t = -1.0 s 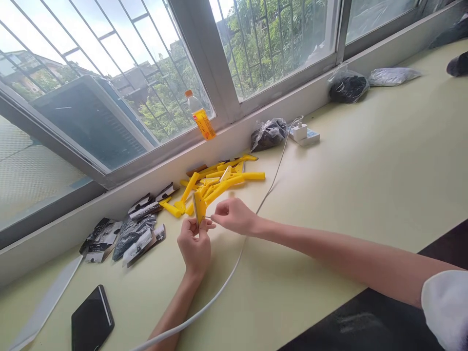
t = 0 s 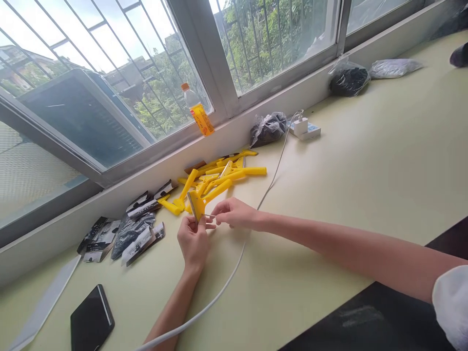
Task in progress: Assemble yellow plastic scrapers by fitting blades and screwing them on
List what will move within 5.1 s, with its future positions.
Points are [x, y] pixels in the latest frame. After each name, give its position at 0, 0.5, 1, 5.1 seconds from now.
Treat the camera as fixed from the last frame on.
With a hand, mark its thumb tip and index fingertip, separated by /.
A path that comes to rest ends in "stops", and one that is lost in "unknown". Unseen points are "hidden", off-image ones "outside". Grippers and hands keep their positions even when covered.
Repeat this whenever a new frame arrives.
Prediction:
yellow plastic scraper: [208, 197] [207, 197] [207, 196] [220, 204]
small screwdriver with red and clear handle: [214, 216] [218, 214] [219, 211] [234, 207]
left hand: [207, 215]/[203, 220] [204, 215]/[201, 221] [208, 216]/[203, 222] [177, 213]/[174, 213]
right hand: [220, 220]/[216, 222] [224, 215]/[225, 222] [231, 214]/[227, 220] unknown

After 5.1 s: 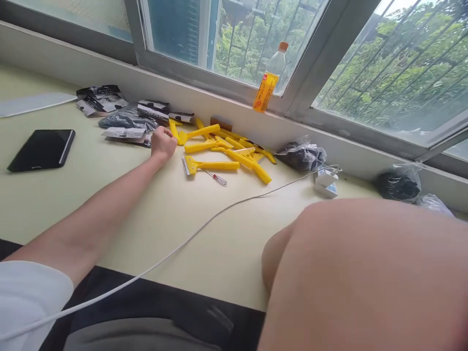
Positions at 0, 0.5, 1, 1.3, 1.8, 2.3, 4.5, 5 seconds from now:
yellow plastic scraper: [208, 166] [208, 166] [208, 166] [208, 166] [206, 158] [207, 166] [186, 158] [189, 160]
small screwdriver with red and clear handle: [216, 177] [216, 177] [216, 177] [216, 177] [217, 182] [243, 170] hidden [234, 172]
left hand: [170, 141]/[167, 139] [172, 141]/[170, 140] [195, 152]/[191, 150] [203, 163]/[198, 162] [202, 163]/[199, 165] [194, 168]/[200, 164] [186, 161]/[184, 159] [188, 161]/[186, 160]

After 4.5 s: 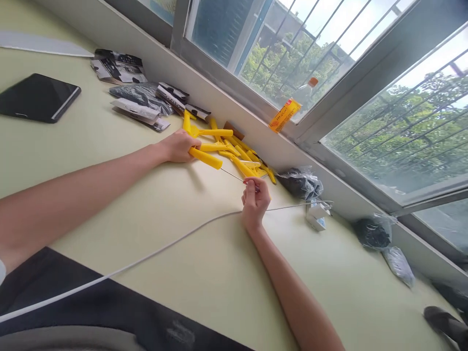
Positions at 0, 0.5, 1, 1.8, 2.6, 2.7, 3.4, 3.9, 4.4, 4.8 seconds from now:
yellow plastic scraper: [199, 154] [201, 157] [202, 160] [216, 174] [205, 174] [204, 173] [192, 165] stops
small screwdriver with red and clear handle: hidden [243, 183] [235, 183] hidden [235, 188] [234, 188] [229, 183] [231, 183] [231, 183] [225, 187]
left hand: [197, 157]/[196, 155] [199, 158]/[198, 156] [201, 162]/[198, 158] [218, 184]/[209, 175] [232, 194]/[222, 185] [232, 193]/[220, 184] [223, 183]/[217, 181] [224, 187]/[223, 182] [224, 186]/[218, 183] [222, 186]/[218, 184]

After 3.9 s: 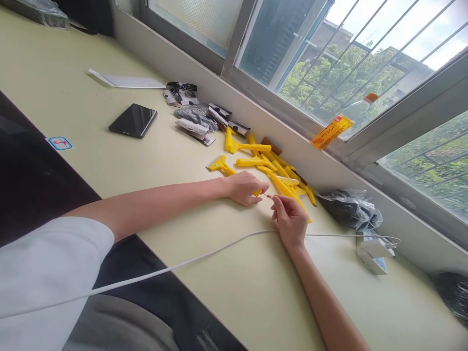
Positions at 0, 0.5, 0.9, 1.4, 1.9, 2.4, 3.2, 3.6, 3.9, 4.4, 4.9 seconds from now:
yellow plastic scraper: [235, 176] [234, 175] [234, 176] [234, 175] [234, 175] [234, 175] [234, 176] [233, 172] [241, 172] [264, 187] [281, 207]
small screwdriver with red and clear handle: [269, 197] [268, 197] [262, 200] [260, 200] [260, 199] [259, 198] [261, 199] [284, 199] [274, 196] [258, 186] [258, 186]
left hand: [260, 199]/[260, 194] [260, 199]/[255, 195] [259, 199]/[254, 195] [259, 199]/[253, 195] [258, 199]/[254, 196] [258, 198]/[253, 196] [260, 199]/[255, 196] [258, 191]/[251, 191] [265, 202]/[255, 199] [268, 232]/[264, 230] [273, 215]/[278, 212]
right hand: [275, 199]/[273, 199] [275, 198]/[271, 203] [272, 199]/[267, 204] [270, 200]/[266, 203] [268, 201]/[265, 200] [265, 202]/[263, 201] [270, 200]/[268, 202] [299, 197]/[292, 201] [281, 197]/[278, 196] [286, 194]/[269, 196] [289, 199]/[287, 195]

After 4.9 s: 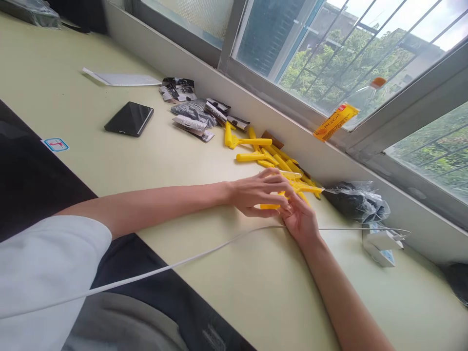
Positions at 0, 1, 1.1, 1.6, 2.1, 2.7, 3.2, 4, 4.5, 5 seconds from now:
yellow plastic scraper: [284, 202] [290, 194] [289, 194] [289, 193] [288, 189] [282, 191] [285, 193] [288, 194] [285, 194] [282, 195]
black and white cardboard sleeve: [190, 124] [196, 125] [204, 129] [253, 164] [253, 188] [250, 182] [256, 180] [261, 184] [276, 190] [276, 195]
left hand: [275, 210]/[280, 207] [203, 134]/[205, 123] [213, 135]/[212, 125] [252, 162]/[249, 151] [263, 172]/[258, 177] [251, 174]/[254, 170] [263, 170]/[259, 171] [262, 172]/[264, 166] [281, 174]/[278, 179] [269, 190]/[275, 186]
right hand: [291, 193]/[290, 189] [298, 192]/[293, 190] [297, 192]/[292, 188] [297, 192]/[294, 188] [293, 190]/[292, 183] [283, 190]/[283, 190] stops

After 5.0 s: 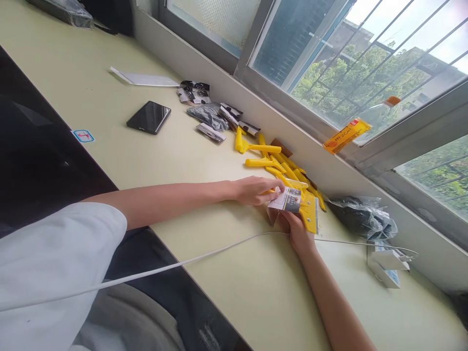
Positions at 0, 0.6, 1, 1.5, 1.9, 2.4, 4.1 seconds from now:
yellow plastic scraper: [290, 203] [264, 195] [263, 197] [265, 195] [264, 194] [266, 195] [266, 190]
black and white cardboard sleeve: [284, 203] [272, 203] [277, 207] [279, 209] [281, 208] [284, 208] [286, 202]
left hand: [277, 197]/[282, 193] [273, 193]/[270, 190] [279, 204]/[281, 194] [265, 226]/[286, 202] [273, 230]/[285, 200] [270, 217]/[287, 201] [278, 199]/[266, 194]

